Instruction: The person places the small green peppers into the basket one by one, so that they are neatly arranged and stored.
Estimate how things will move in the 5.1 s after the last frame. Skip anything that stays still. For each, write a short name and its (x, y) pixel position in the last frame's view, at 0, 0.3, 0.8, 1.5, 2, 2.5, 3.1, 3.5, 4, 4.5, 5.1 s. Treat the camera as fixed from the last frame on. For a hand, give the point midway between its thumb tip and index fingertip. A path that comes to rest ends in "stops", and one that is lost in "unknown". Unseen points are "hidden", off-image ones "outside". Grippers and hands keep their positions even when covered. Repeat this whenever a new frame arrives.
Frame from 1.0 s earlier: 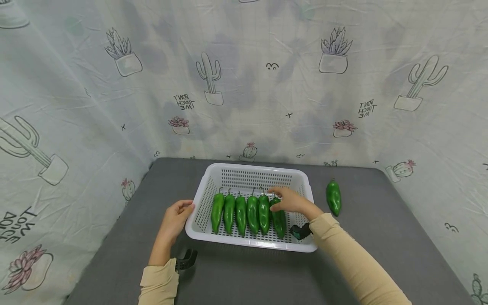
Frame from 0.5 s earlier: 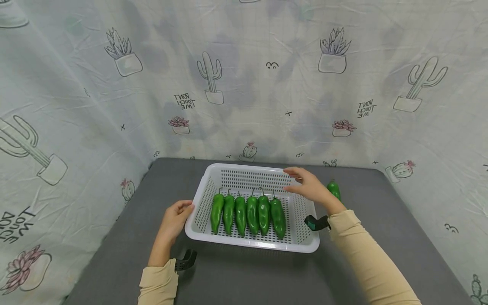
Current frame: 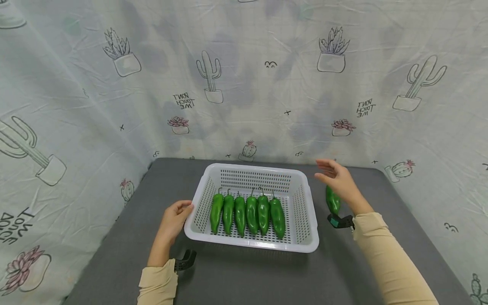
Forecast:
small green pepper: (333, 198) (333, 198) (333, 198) (333, 198) (333, 198) (333, 198) (333, 188) (328, 176) (313, 172) (292, 178) (287, 194)
right hand: (315, 168) (330, 171) (336, 188) (329, 191) (326, 192) (329, 193) (329, 180) (324, 169) (307, 165) (284, 171) (279, 188)

